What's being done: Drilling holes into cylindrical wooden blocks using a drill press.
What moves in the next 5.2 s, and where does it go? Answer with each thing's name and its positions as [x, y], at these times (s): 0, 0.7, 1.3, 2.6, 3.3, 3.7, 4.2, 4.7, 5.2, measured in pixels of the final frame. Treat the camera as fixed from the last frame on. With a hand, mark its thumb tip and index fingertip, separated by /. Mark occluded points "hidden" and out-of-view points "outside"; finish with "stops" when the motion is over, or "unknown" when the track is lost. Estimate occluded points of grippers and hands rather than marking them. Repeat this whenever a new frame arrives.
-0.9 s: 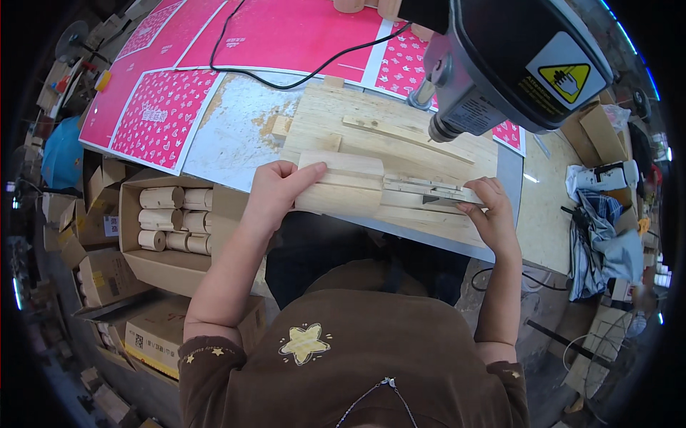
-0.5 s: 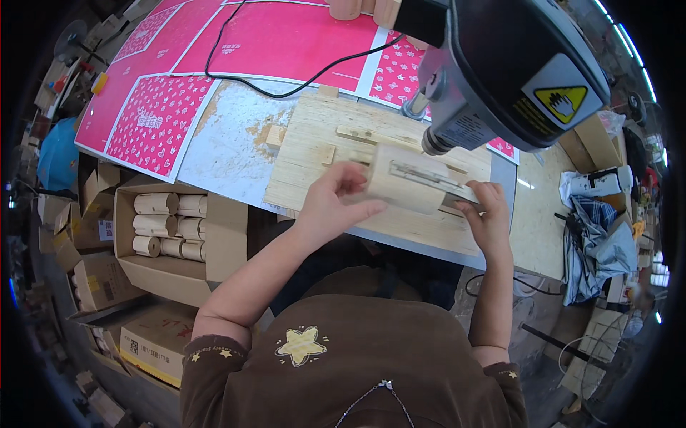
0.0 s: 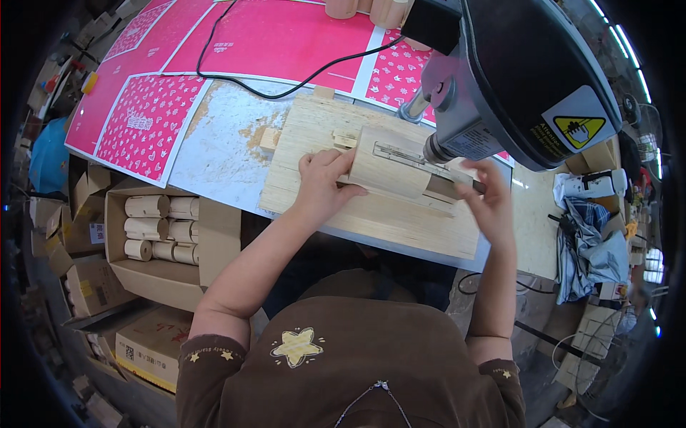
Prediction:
slotted cylindrical wooden block: [391, 163] [390, 165] [415, 172] [415, 170] [322, 199] [386, 204] [394, 165] stops
wooden drilling jig with metal guide: [442, 182] [445, 189] [463, 193] [464, 192] [410, 215] [434, 220] [439, 182] [444, 188] [442, 189]
drill press feed lever: hidden [514, 187] hidden [530, 159] hidden hidden hidden hidden [504, 177]
left hand: [361, 193]/[357, 153] [358, 194]/[358, 161] [381, 195]/[381, 162] [386, 195]/[381, 169] [295, 179]/[290, 193] [362, 197]/[351, 202] [365, 192]/[363, 148] [358, 193]/[354, 160] [355, 193]/[357, 163]
right hand: [458, 187]/[466, 163] [504, 216]/[496, 205] [580, 87]/[586, 81] [499, 159]/[488, 159] [446, 218]/[454, 204] [436, 223]/[444, 206] [444, 185]/[454, 165] [603, 94]/[598, 77] [475, 202]/[476, 191]

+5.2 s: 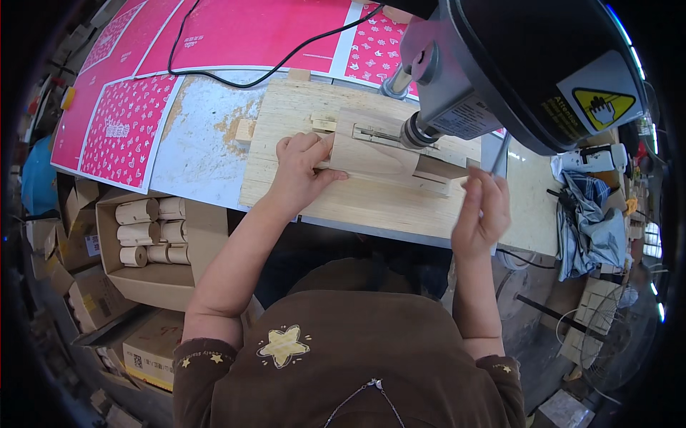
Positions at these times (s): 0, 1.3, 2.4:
slotted cylindrical wooden block: [374, 144] [402, 150] [208, 178]
wooden drilling jig with metal guide: [433, 168] [457, 172] [402, 175]
left hand: [340, 178]/[339, 147] [368, 181]/[363, 150] [187, 188]/[192, 181]
right hand: [470, 183]/[470, 171] [488, 196]/[491, 183] [464, 182]/[468, 164]

